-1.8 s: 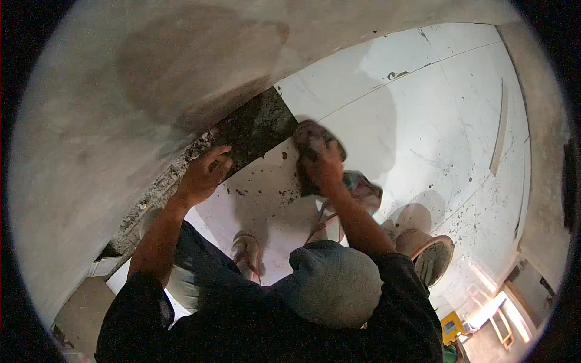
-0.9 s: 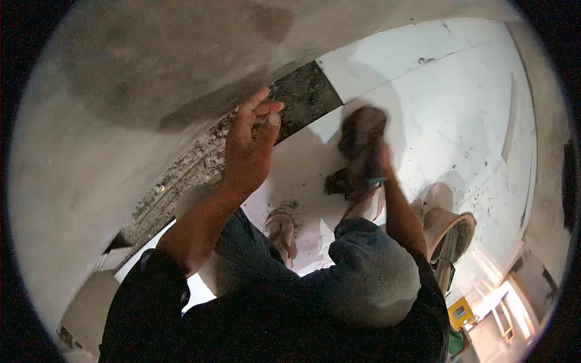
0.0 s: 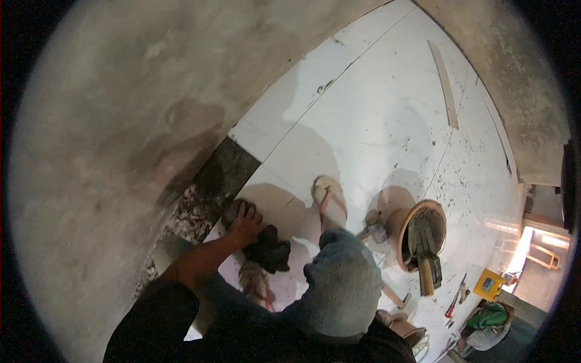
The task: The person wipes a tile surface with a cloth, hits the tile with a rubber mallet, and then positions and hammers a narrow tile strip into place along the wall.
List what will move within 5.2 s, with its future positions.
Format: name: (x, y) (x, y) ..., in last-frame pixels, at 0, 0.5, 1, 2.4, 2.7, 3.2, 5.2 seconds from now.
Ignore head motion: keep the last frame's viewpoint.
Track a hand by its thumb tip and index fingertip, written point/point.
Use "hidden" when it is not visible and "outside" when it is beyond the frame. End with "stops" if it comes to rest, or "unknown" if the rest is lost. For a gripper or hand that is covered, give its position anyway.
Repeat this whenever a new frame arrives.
dirty brown cloth: (261, 240) (354, 149) (351, 101) (353, 62) (328, 77) (277, 217) (363, 187)
left hand: (253, 238)/(264, 220) (349, 150)/(343, 145) (353, 107)/(334, 98) (282, 160)/(274, 141) (279, 157)/(270, 140) (261, 137)/(253, 131) (352, 177)/(342, 177)
right hand: (347, 264)/(355, 262) (383, 125)/(368, 116) (361, 90)/(357, 88) (349, 52)/(349, 45) (325, 81)/(325, 71) (284, 223)/(267, 210) unknown

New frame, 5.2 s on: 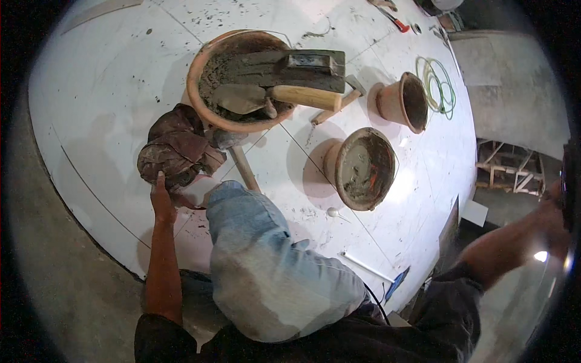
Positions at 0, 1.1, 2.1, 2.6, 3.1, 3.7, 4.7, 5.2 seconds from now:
dirty brown cloth: (180, 148) (167, 166) (170, 168) (171, 184) (166, 169) (179, 138) (159, 166) (159, 166)
rubber mallet with wooden handle: (236, 152) (236, 152) (236, 152) (236, 152) (236, 152) (236, 152) (81, 180) (84, 181)
left hand: (164, 172)/(169, 171) (169, 192)/(150, 178) (137, 157)/(142, 162) (171, 164)/(181, 147) (151, 167)/(155, 150) (207, 159)/(199, 143) (112, 202)/(93, 203) (118, 204)/(94, 204)
right hand: (561, 212)/(553, 180) (380, 151)/(392, 132) (148, 119)/(122, 135) (127, 137)/(118, 118) (189, 190)/(173, 164) (288, 163)/(288, 154) (99, 175)/(107, 166) (96, 180)/(100, 173)

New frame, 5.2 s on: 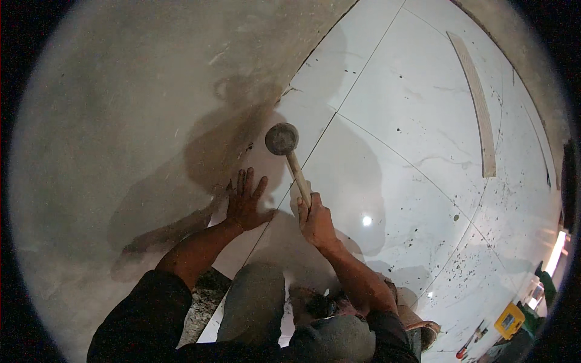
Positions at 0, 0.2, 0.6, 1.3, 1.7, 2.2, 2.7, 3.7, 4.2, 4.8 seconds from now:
rubber mallet with wooden handle: (290, 160) (292, 153) (296, 141) (300, 139) (288, 149) (334, 84) (336, 60) (330, 57) (322, 93) (293, 146)
left hand: (271, 213)/(265, 178) (278, 204)/(269, 171) (288, 184)/(276, 151) (288, 191)/(275, 160) (291, 192)/(273, 161) (290, 193)/(271, 162) (289, 192)/(275, 160) stops
right hand: (301, 202)/(308, 198) (297, 196)/(304, 195) (301, 189)/(306, 189) (310, 187)/(314, 190) (296, 195)/(303, 199) (339, 133)/(331, 160) (363, 102)/(370, 131) (352, 101)/(368, 127) (336, 152)/(344, 155) (299, 187)/(308, 186)

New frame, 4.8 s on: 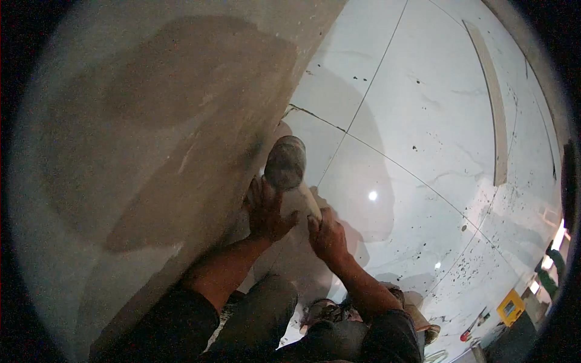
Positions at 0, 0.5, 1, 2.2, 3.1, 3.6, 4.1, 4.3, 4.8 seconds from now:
rubber mallet with wooden handle: (300, 184) (301, 174) (303, 179) (305, 183) (323, 145) (318, 204) (302, 205) (312, 211) (282, 239)
left hand: (296, 214)/(280, 182) (302, 219)/(289, 184) (301, 219)/(289, 186) (301, 221)/(287, 185) (297, 222)/(285, 188) (279, 240)/(270, 215) (273, 234)/(258, 214) (260, 263)/(252, 248) (252, 270)/(248, 260)
right hand: (309, 218)/(318, 213) (313, 211)/(320, 209) (316, 215)/(322, 211) (317, 221)/(327, 214) (336, 188)/(344, 181) (318, 240)/(323, 240) (309, 236)/(326, 234) (315, 240)/(334, 238) (303, 262)/(312, 259)

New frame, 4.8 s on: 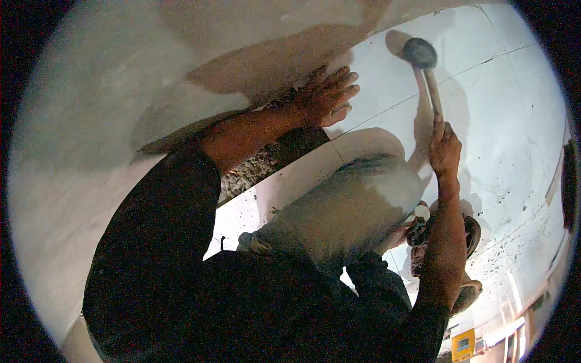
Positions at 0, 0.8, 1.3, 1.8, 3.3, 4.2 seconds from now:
rubber mallet with wooden handle: (428, 80) (413, 76) (419, 78) (409, 84) (410, 84) (466, 41)
left hand: (344, 109)/(354, 89) (354, 108)/(365, 83) (353, 114)/(366, 83) (350, 119)/(364, 82) (345, 136)/(373, 109) unknown
right hand: (443, 117)/(440, 126) (428, 115)/(423, 126) (425, 115)/(419, 133) (419, 122)/(415, 134) (419, 123)/(419, 132) (458, 65)/(448, 78)

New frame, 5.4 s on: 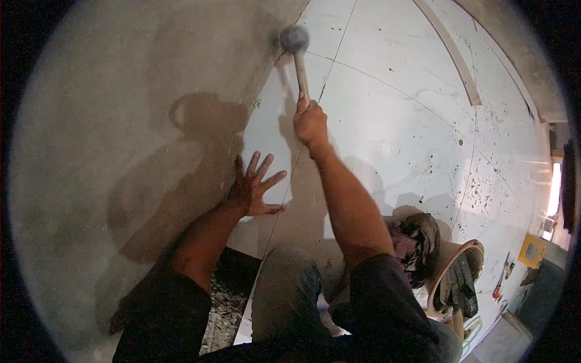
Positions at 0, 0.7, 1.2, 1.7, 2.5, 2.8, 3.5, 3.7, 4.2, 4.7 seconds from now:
rubber mallet with wooden handle: (300, 64) (303, 74) (304, 81) (312, 79) (301, 73) (295, 98) (288, 129) (288, 141) (293, 155) (294, 149)
right hand: (302, 95)/(305, 106) (308, 104)/(312, 118) (307, 109)/(312, 123) (315, 111)/(319, 124) (304, 117)/(308, 127) (304, 132)/(310, 143) (301, 155)/(310, 169) (303, 174)/(315, 178) (313, 186)/(320, 193) (310, 184)/(317, 192)

